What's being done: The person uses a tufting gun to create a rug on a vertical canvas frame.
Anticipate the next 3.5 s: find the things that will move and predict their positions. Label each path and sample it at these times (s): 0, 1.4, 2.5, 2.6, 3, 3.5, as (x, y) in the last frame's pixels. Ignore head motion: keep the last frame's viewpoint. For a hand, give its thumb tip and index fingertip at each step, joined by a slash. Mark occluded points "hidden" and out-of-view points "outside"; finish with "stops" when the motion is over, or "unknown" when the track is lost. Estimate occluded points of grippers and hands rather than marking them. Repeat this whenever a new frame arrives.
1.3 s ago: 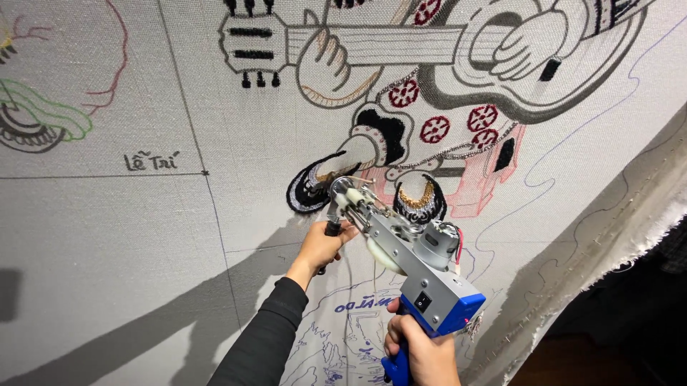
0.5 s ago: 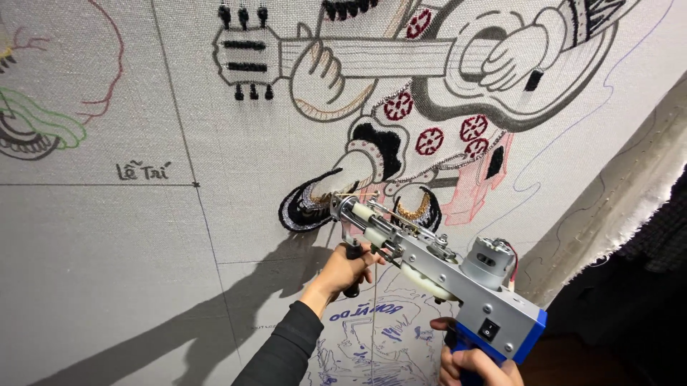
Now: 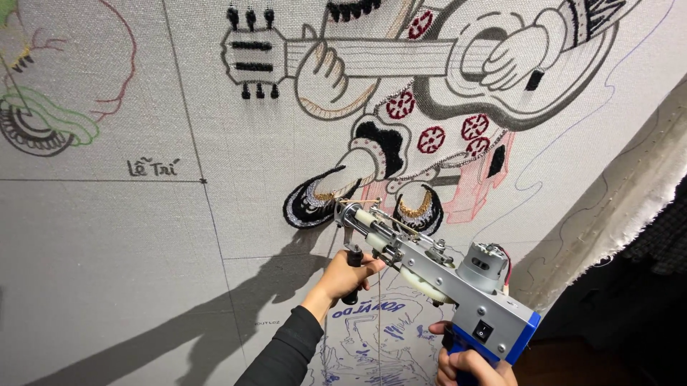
blue and silver tufting gun: (447, 281) (407, 272) (448, 281) (445, 280) (442, 280) (436, 277)
beige yarn strand: (379, 309) (352, 289) (378, 308) (376, 307) stops
left hand: (382, 265)/(379, 269) (349, 241)/(347, 238) (384, 264)/(381, 268) (382, 265)/(380, 266) (381, 264)/(380, 263) (376, 258)/(374, 259)
right hand: (457, 356)/(436, 331) (392, 332)/(390, 319) (461, 358)/(442, 328) (458, 358)/(437, 328) (452, 349)/(432, 327) (444, 342)/(429, 320)

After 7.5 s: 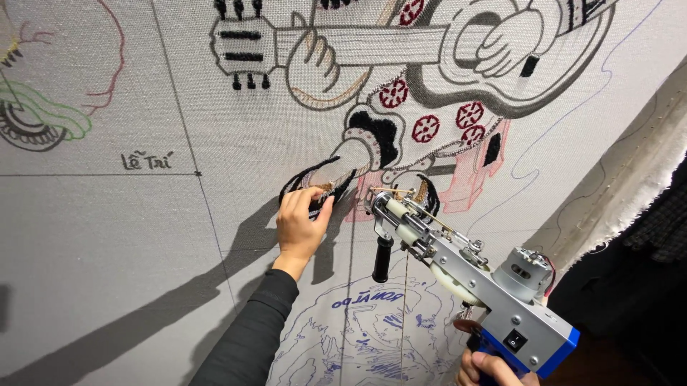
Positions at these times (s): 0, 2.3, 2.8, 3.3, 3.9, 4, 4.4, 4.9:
blue and silver tufting gun: (478, 287) hidden (450, 304) (437, 304) (453, 304) (459, 304) (463, 307) (473, 312)
beige yarn strand: (404, 300) hidden (388, 355) (374, 364) (392, 383) (399, 381) (396, 381) (391, 377)
left hand: (328, 197)/(319, 193) (322, 207)/(289, 170) (386, 310)/(365, 292) (352, 316)/(344, 305) (372, 333)/(365, 321) (379, 331)/(372, 323) (384, 329)/(377, 324) (383, 320)/(377, 317)

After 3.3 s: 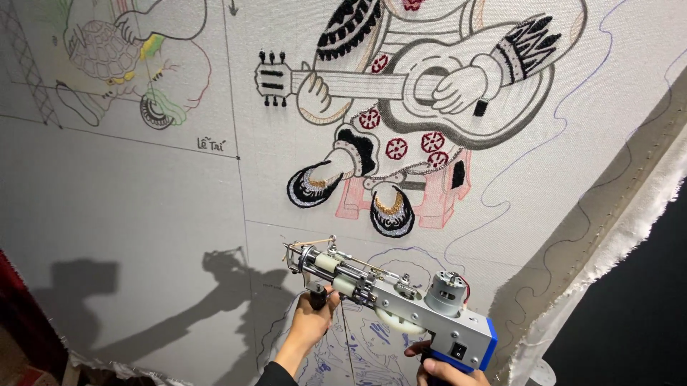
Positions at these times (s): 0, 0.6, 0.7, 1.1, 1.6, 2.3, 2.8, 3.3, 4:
blue and silver tufting gun: (410, 309) (417, 306) (423, 308) (432, 317) (437, 322) (407, 283) (246, 208) (280, 254) (323, 260)
beige yarn strand: (347, 341) (353, 356) (359, 357) (361, 363) (357, 357) (369, 333) (358, 323) (405, 181) (284, 317)
left hand: (338, 295)/(338, 290) (347, 308)/(347, 303) (352, 310)/(353, 307) (362, 317)/(361, 315) (362, 308)/(362, 310) (339, 271)/(341, 274) (219, 230)/(225, 233) (240, 266)/(246, 267) (283, 270)/(285, 274)
right hand: (430, 357)/(424, 330) (443, 348)/(442, 356) (447, 347)/(447, 355) (451, 360)/(445, 364) (458, 374)/(453, 358) outside (545, 379)/outside (466, 64)/(465, 66) (347, 308)/(338, 297)

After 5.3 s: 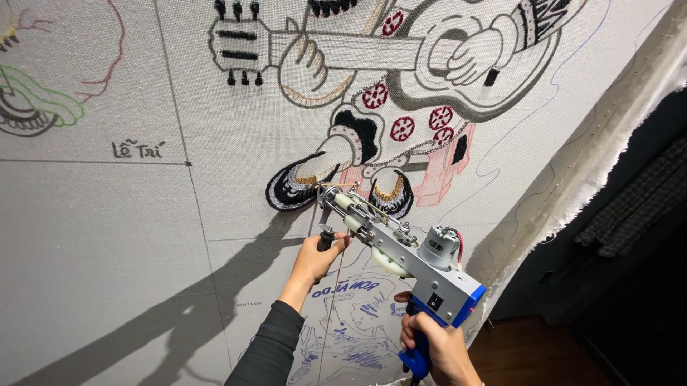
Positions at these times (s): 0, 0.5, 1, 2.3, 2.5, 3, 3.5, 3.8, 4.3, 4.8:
blue and silver tufting gun: (408, 263) (402, 256) (361, 253) (381, 267) (401, 271) (414, 283) (404, 276) (402, 272) (371, 258) (364, 253)
beige yarn strand: (331, 300) (331, 294) (321, 281) (330, 281) (326, 294) (337, 301) (335, 299) (333, 296) (328, 279) (325, 274)
left hand: (349, 239)/(346, 240) (348, 236)/(344, 236) (322, 223)/(317, 231) (330, 233)/(328, 226) (343, 240)/(345, 240) (356, 250)/(353, 257) (353, 252)/(349, 250) (352, 251)/(349, 248) (330, 230)/(328, 231) (326, 222)/(321, 226)
right hand: (410, 318)/(399, 301) (405, 310)/(394, 293) (363, 307)/(367, 302) (372, 320)/(368, 297) (404, 333)/(396, 309) (424, 333)/(405, 315) (410, 341)/(393, 316) (406, 338)/(390, 313) (363, 312)/(357, 289) (353, 302)/(351, 295)

